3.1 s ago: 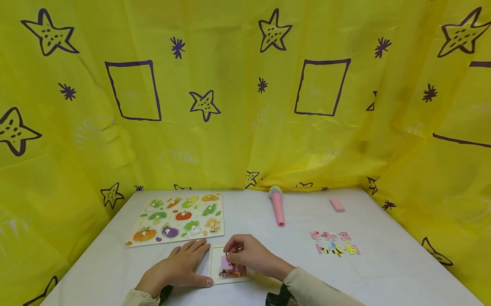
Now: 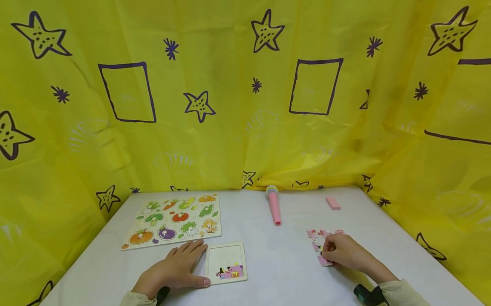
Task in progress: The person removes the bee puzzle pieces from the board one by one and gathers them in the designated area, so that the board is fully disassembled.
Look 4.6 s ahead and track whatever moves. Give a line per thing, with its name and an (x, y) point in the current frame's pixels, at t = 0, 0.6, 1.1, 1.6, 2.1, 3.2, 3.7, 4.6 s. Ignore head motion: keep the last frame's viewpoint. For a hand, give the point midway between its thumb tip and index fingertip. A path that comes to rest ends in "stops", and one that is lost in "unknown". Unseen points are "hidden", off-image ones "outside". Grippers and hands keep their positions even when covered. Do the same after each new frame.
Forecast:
right hand: (328, 257) (328, 257) (328, 257) (328, 257) (316, 252) (246, 258) (229, 267) (230, 275)

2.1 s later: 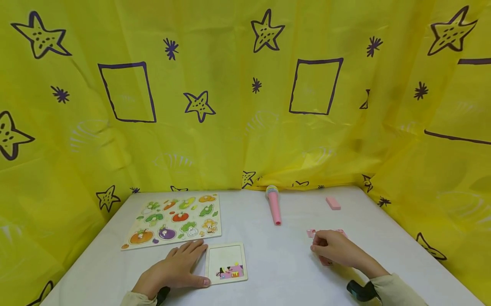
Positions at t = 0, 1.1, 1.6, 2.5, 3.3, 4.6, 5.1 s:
right hand: (316, 252) (246, 258) (229, 267) (230, 275) (227, 276) (226, 273) (225, 272)

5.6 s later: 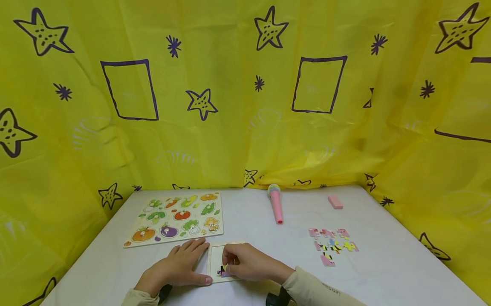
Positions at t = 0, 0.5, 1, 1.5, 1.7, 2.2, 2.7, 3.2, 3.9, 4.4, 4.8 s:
pink puzzle piece with black bee stripes: (225, 271) (225, 271) (229, 272) (249, 268) (259, 266) (287, 259) (310, 253) (333, 253) (345, 253) (345, 256) (344, 257)
right hand: (228, 270) (229, 268) (233, 268) (254, 264) (263, 264) (292, 256) (315, 251) (339, 249) (351, 249) (347, 251) (345, 253)

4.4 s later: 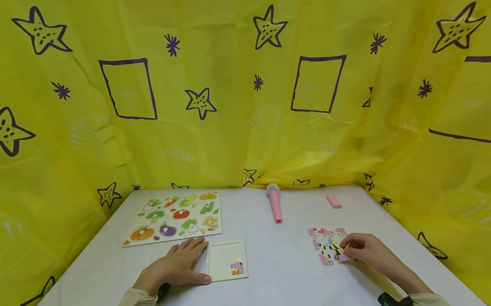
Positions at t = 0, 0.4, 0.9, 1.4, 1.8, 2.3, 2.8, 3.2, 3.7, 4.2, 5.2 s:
right hand: (346, 250) (344, 252) (343, 251) (346, 253) (345, 254) (345, 254) (346, 255) (344, 251) (324, 248) (286, 254) (242, 268)

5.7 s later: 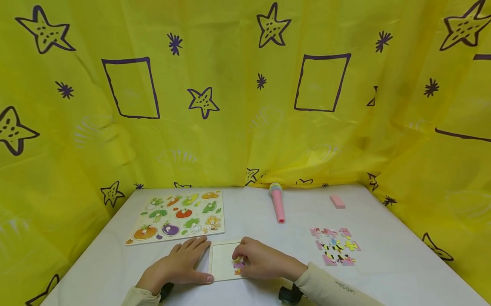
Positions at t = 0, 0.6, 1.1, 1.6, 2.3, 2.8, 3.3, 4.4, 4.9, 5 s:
pink puzzle piece with orange honey pot: (239, 267) (238, 267) (239, 267) (239, 268) (240, 267) (239, 267) (240, 267) (269, 255) (295, 248) (300, 245)
right hand: (241, 270) (239, 271) (238, 272) (240, 273) (240, 271) (239, 266) (243, 264) (270, 251) (296, 243) (301, 241)

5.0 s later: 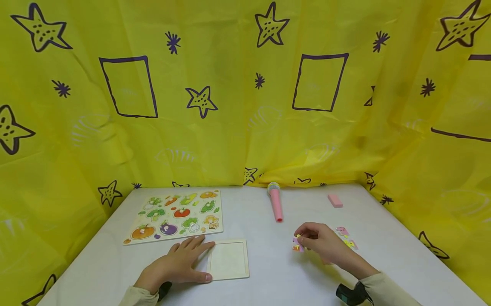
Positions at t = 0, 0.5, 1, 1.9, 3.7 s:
pink puzzle piece with orange honey pot: (298, 244) (320, 242) (346, 242) (360, 254) hidden
right hand: (299, 240) (325, 236) (348, 236) (360, 248) unknown

